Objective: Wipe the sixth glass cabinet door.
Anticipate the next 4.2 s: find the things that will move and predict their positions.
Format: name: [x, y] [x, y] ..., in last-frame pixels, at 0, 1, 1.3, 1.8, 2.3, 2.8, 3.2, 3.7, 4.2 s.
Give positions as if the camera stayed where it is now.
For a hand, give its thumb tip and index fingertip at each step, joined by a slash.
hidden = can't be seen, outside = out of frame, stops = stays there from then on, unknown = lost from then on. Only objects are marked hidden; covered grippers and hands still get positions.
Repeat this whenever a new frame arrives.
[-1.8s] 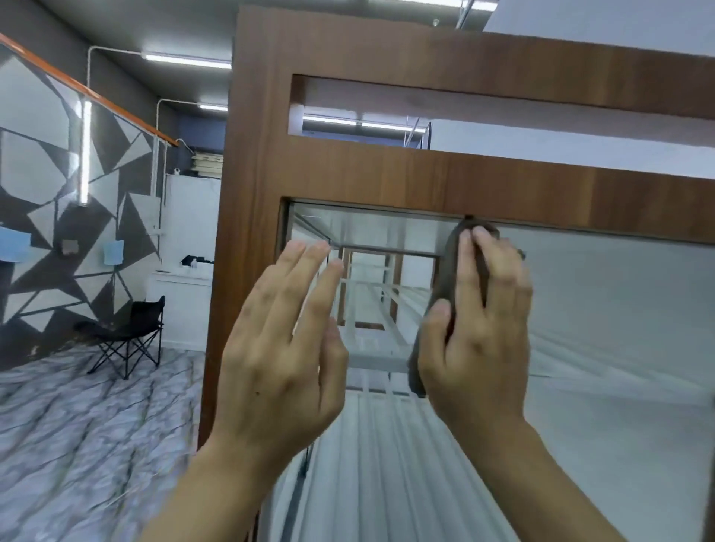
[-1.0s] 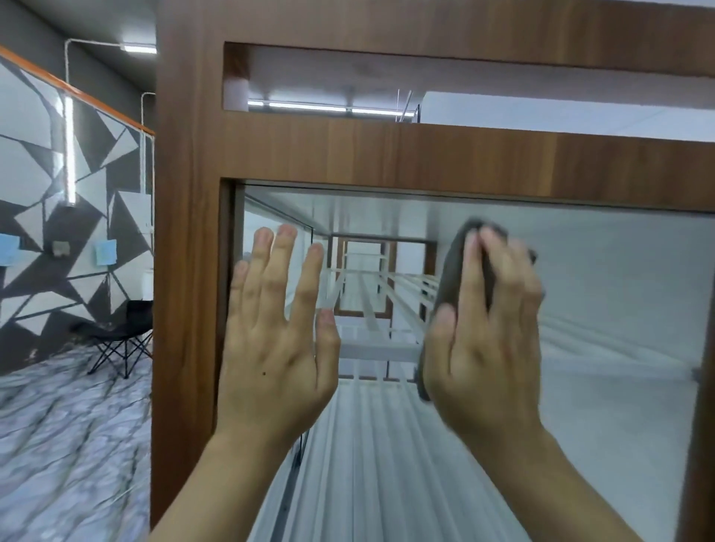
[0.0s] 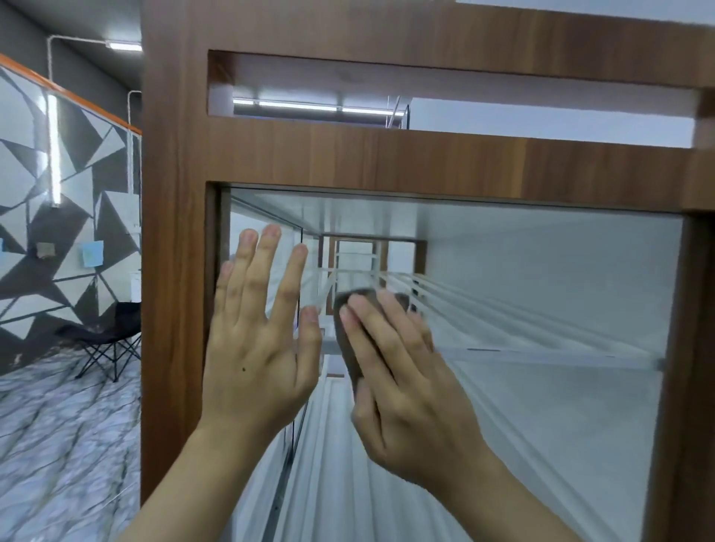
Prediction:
dark gray cleaning cloth: [355, 346] [532, 325] [465, 371] [534, 341] [563, 280] [531, 300] [614, 282] [553, 349] [561, 294]
left hand: [303, 300]/[290, 240] [393, 318]/[390, 258] [392, 318]/[389, 260] [391, 318]/[388, 259] [395, 318]/[390, 258] [396, 317]/[385, 259] [471, 332]/[463, 274] [473, 332]/[467, 274] [428, 330]/[429, 279]
right hand: [371, 372]/[358, 304] [538, 329]/[550, 267] [475, 390]/[465, 325] [539, 345]/[543, 280] [573, 284]/[593, 231] [536, 305]/[549, 245] [617, 286]/[635, 231] [560, 352]/[561, 291] [572, 295]/[560, 238]

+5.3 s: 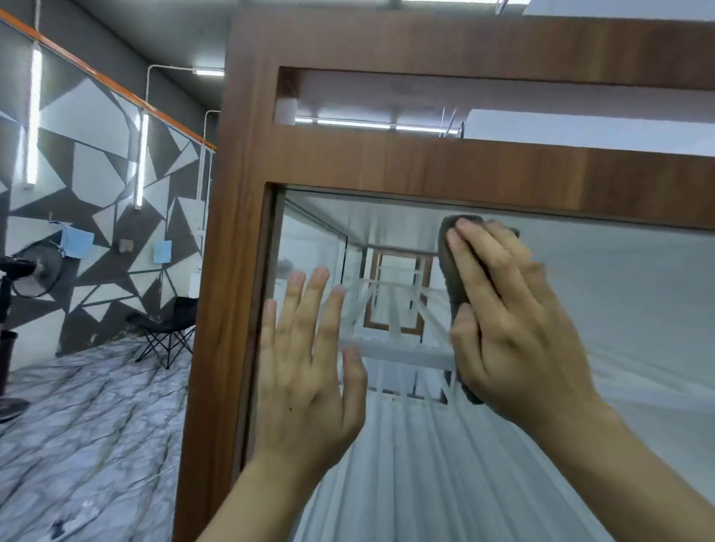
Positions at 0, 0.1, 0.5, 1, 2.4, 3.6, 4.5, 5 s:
dark gray cleaning cloth: [460, 293] [529, 328] [683, 311] [644, 375] [288, 361] outside outside [311, 538]
left hand: [344, 339]/[333, 280] [386, 347]/[377, 282] [527, 370]/[517, 304] [523, 370]/[511, 306] [227, 341]/[214, 287] [217, 419]/[223, 364] [226, 421]/[229, 367] [226, 423]/[227, 365]
right hand: [474, 295]/[471, 230] [536, 333]/[555, 270] [695, 316]/outside [654, 382]/[668, 315] [293, 406]/[273, 338] outside/[251, 541] outside/[266, 500] outside/[326, 475]

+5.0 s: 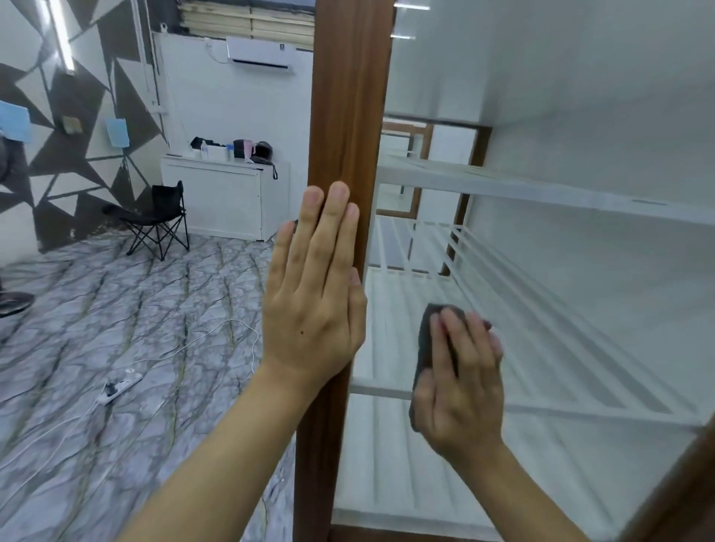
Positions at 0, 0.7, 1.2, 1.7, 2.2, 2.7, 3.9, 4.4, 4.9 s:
dark gray cleaning cloth: [429, 355] [450, 330] [472, 381] [482, 376] [535, 336] [541, 292] [544, 349] [572, 343] [625, 353]
left hand: [343, 262]/[339, 202] [408, 236]/[426, 182] [432, 244]/[425, 191] [441, 248]/[431, 192] [439, 245]/[430, 190] [425, 248]/[432, 191] [498, 275]/[506, 219] stops
right hand: [431, 361]/[444, 305] [456, 358]/[459, 303] [475, 395]/[475, 344] [485, 390]/[486, 338] [535, 342]/[556, 287] [539, 299]/[571, 237] [550, 368]/[550, 310] [570, 359]/[577, 303] [622, 364]/[637, 306]

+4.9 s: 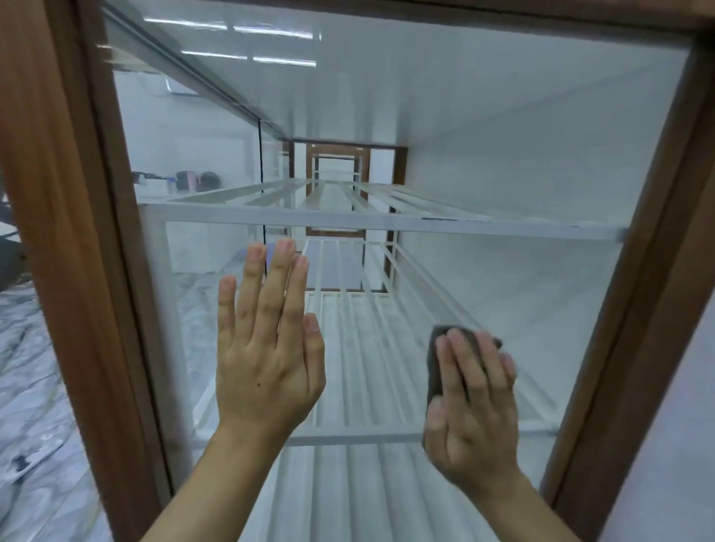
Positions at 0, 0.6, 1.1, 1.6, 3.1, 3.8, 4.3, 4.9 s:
dark gray cleaning cloth: [440, 373] [528, 260] [525, 266] [521, 327] [503, 521] [505, 404] [419, 421] [385, 506]
left hand: [297, 310]/[285, 253] [309, 306]/[292, 252] [408, 320]/[395, 268] [407, 323]/[395, 269] [398, 497]/[383, 446] [400, 499]/[387, 445] [300, 478]/[277, 406] [298, 486]/[277, 414]
right hand: [443, 383]/[444, 324] [541, 267]/[574, 217] [527, 273]/[551, 212] [531, 335]/[546, 277] [503, 529]/[523, 489] [514, 424]/[552, 370] [420, 441]/[445, 389] [391, 515]/[380, 476]

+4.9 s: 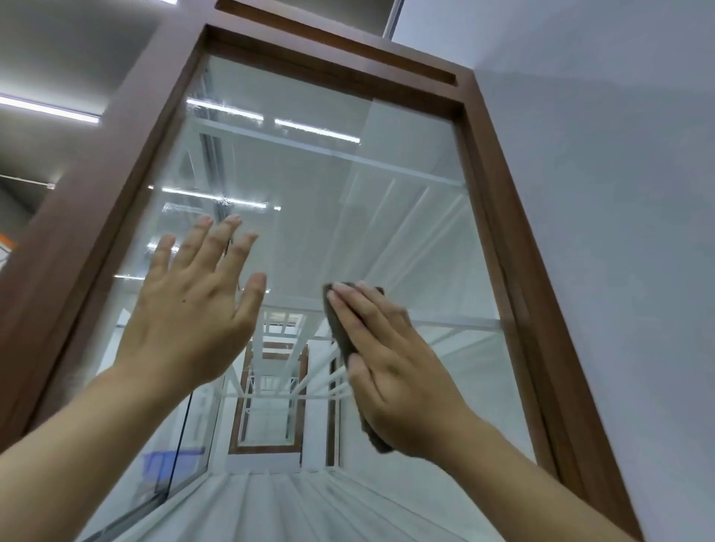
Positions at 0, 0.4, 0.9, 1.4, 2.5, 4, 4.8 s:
dark gray cleaning cloth: [349, 349] [316, 287] [271, 291] [243, 343] [312, 282] [193, 223] [136, 320]
left hand: [257, 271]/[247, 223] [257, 270]/[248, 220] [205, 257]/[202, 214] [203, 260]/[203, 210] [167, 260]/[168, 205] [127, 250]/[137, 198] [87, 233]/[108, 192]
right hand: [357, 352]/[341, 290] [319, 284]/[325, 232] [274, 291]/[279, 234] [242, 347]/[247, 277] [311, 276]/[325, 229] [178, 215]/[205, 173] [132, 319]/[111, 251]

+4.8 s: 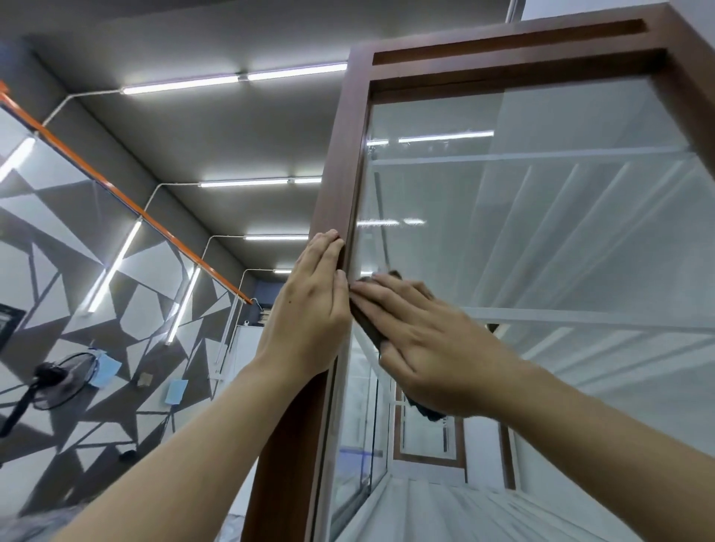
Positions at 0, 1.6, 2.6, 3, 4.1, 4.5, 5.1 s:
dark gray cleaning cloth: [378, 338] [466, 448] [523, 414] [567, 390] [669, 404] outside outside
left hand: [338, 272]/[338, 238] [339, 338]/[333, 292] [431, 391]/[410, 338] [488, 432]/[459, 363] [491, 433]/[461, 362] [574, 456]/[529, 373] [575, 461]/[539, 380]
right hand: [377, 337]/[351, 283] [460, 455]/[395, 418] [531, 430]/[510, 352] [575, 398]/[556, 328] [686, 405]/[654, 329] outside/[702, 356] outside/[683, 421]

